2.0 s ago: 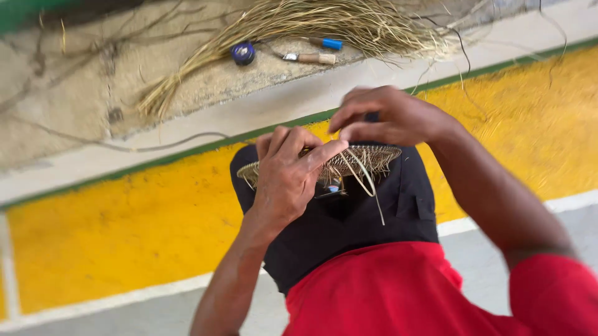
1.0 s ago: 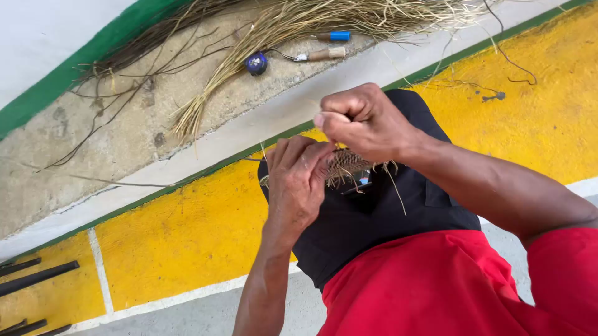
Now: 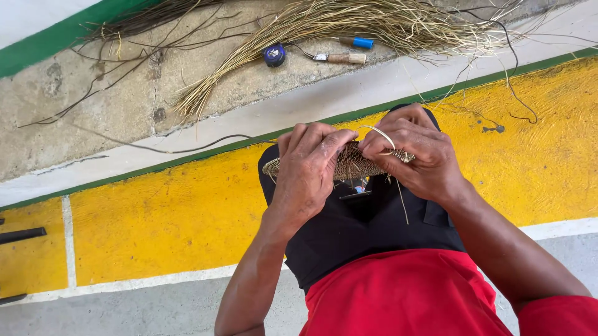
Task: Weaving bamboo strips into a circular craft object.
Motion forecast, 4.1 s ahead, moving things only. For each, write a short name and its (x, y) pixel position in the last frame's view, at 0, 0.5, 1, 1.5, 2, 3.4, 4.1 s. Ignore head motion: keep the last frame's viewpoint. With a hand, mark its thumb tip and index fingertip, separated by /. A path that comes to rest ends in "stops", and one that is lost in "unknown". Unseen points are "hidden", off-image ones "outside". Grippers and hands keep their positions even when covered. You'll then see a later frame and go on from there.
round woven bamboo disc: (340, 162) (342, 165) (355, 168) (353, 166) (340, 164) (332, 170) (329, 178)
thin pale bamboo strip: (379, 133) (374, 160) (352, 129) (343, 128) (407, 143) (372, 148) (350, 179)
left hand: (339, 152)/(352, 133) (344, 160)/(357, 141) (344, 168)/(359, 154) (348, 156)/(349, 149) (346, 154)/(350, 139) (341, 167)/(346, 143) (329, 184)/(329, 174)
right hand: (367, 161)/(369, 151) (368, 153)/(368, 145) (363, 103)/(358, 106) (338, 121)/(350, 117) (434, 160)/(414, 146) (361, 167)/(358, 160) (352, 111)/(349, 111)

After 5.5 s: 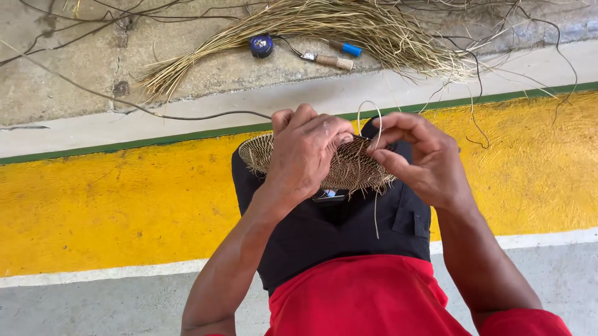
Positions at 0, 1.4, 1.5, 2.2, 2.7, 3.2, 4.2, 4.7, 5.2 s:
round woven bamboo disc: (322, 161) (330, 170) (329, 164) (322, 162) (320, 159) (319, 160) (318, 163) (343, 164) (350, 167)
thin pale bamboo strip: (370, 104) (374, 126) (386, 127) (364, 128) (379, 109) (393, 122) (377, 136) (352, 123) (351, 122)
left hand: (349, 139)/(351, 133) (340, 167)/(367, 152) (343, 158)/(362, 143) (337, 139)/(346, 130) (336, 133)/(358, 121) (336, 134)/(359, 119) (336, 143)/(359, 126) (335, 157)/(358, 145) (342, 146)/(344, 139)
right hand: (380, 152)/(388, 129) (397, 107)/(389, 107) (443, 53)/(436, 60) (377, 118)/(369, 130) (384, 146)/(396, 123) (368, 139)/(377, 134) (366, 145)/(368, 135) (364, 109)/(361, 113) (350, 122)/(359, 130)

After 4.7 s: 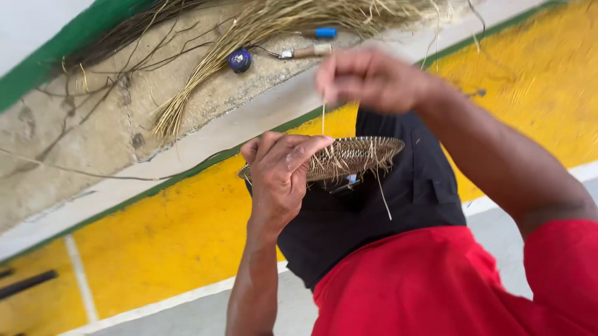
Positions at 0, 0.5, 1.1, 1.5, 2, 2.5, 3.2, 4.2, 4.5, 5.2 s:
round woven bamboo disc: (321, 160) (330, 161) (309, 165) (303, 166) (303, 166) (313, 164) (321, 163) (306, 160) (301, 163) (321, 161)
thin pale bamboo strip: (323, 116) (322, 115) (342, 135) (338, 126) (335, 127) (321, 149) (310, 112) (326, 126) (323, 129) (310, 153)
left hand: (313, 155)/(330, 138) (316, 143)/(317, 135) (309, 141)/(320, 127) (310, 140)/(321, 126) (311, 143)/(320, 127) (310, 148)/(323, 137) (308, 143)/(307, 139) (299, 147)/(308, 125) (301, 148)/(309, 125) (300, 162)/(312, 146)
right hand: (330, 99)/(330, 103) (320, 116)/(333, 121) (356, 159)/(353, 148) (336, 144)/(336, 139) (329, 143)/(327, 134) (323, 135)/(312, 128) (307, 111)/(320, 112) (329, 142)/(330, 131) (324, 145)/(326, 135) (308, 142)/(301, 139)

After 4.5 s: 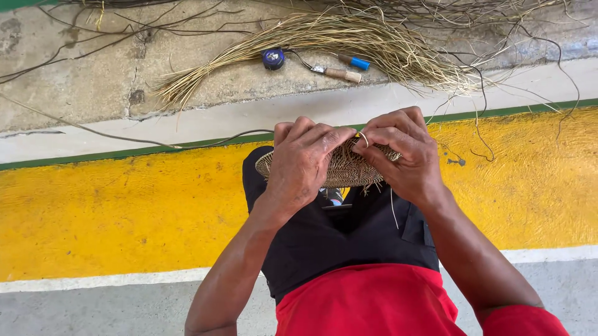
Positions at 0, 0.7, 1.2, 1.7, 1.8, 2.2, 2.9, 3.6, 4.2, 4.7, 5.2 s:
round woven bamboo disc: (335, 161) (357, 165) (354, 167) (352, 172) (345, 176) (343, 181) (348, 178) (340, 182) (336, 186) (339, 181) (326, 180)
thin pale bamboo strip: (363, 136) (343, 156) (347, 136) (337, 133) (338, 154) (339, 191) (371, 173) (365, 181) (361, 184) (370, 155) (378, 138)
left hand: (338, 148)/(355, 128) (335, 161)/(354, 148) (338, 150)/(339, 144) (331, 165)/(334, 156) (320, 182)/(320, 169) (320, 215)/(316, 201) (347, 200)/(344, 188) (352, 215)/(328, 197) (358, 217)/(327, 217) (347, 190)/(348, 178) (348, 179)/(352, 169)
right hand: (358, 151)/(365, 142) (346, 144)/(338, 139) (335, 119)/(342, 113) (353, 114)/(346, 103) (391, 180)/(375, 147) (394, 205)/(387, 189) (383, 205)/(380, 192) (382, 212)/(377, 202) (376, 214)/(372, 203) (385, 193)/(377, 179) (376, 150)/(387, 166)

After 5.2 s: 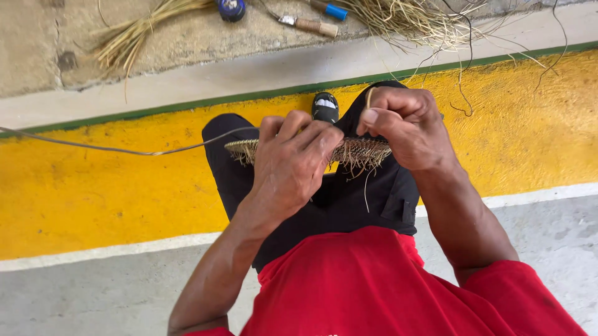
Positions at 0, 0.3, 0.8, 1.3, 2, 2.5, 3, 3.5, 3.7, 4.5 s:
round woven bamboo disc: (310, 150) (312, 147) (311, 144) (311, 143) (336, 148) (342, 152) (328, 147) (319, 145) (317, 144) (340, 145)
thin pale bamboo strip: (369, 99) (363, 120) (371, 113) (371, 110) (347, 113) (350, 95) (363, 134) (357, 120) (355, 115) (346, 94)
left hand: (335, 149)/(340, 137) (336, 130)/(355, 110) (336, 119)/(359, 102) (337, 118)/(361, 100) (333, 133)/(364, 122) (344, 125)/(346, 118) (328, 121)/(348, 108) (326, 121)/(352, 101) (326, 122)/(352, 101) (341, 123)/(357, 112)
right hand: (367, 113)/(378, 131) (377, 124)/(374, 131) (372, 124)/(381, 116) (374, 121)/(378, 117) (352, 101)/(343, 95) (350, 99)/(353, 111) (367, 133)/(354, 122) (362, 121)/(368, 113) (362, 121)/(364, 111) (354, 89)/(343, 80)

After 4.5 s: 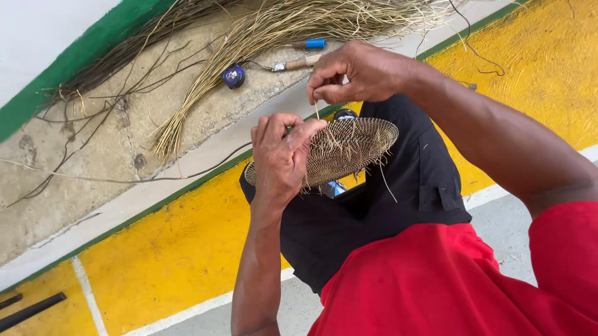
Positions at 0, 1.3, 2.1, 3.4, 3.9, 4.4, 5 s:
round woven bamboo disc: (321, 153) (317, 161) (314, 158) (279, 157) (311, 142) (312, 141) (299, 148)
blue-handled awl: (307, 44) (307, 44) (307, 44) (309, 39) (358, 148) (353, 162) (346, 158)
left hand: (316, 135)/(324, 122) (308, 136)/(312, 119) (315, 137)/(317, 124) (291, 143)/(288, 128) (306, 121)/(306, 114) (311, 130)/(309, 122) (311, 142)/(308, 132)
right hand: (320, 104)/(310, 100) (336, 131)/(322, 121) (333, 129)/(325, 119) (311, 50)/(313, 31) (351, 153)/(339, 126) (353, 147)/(336, 140) (347, 167)/(335, 142)

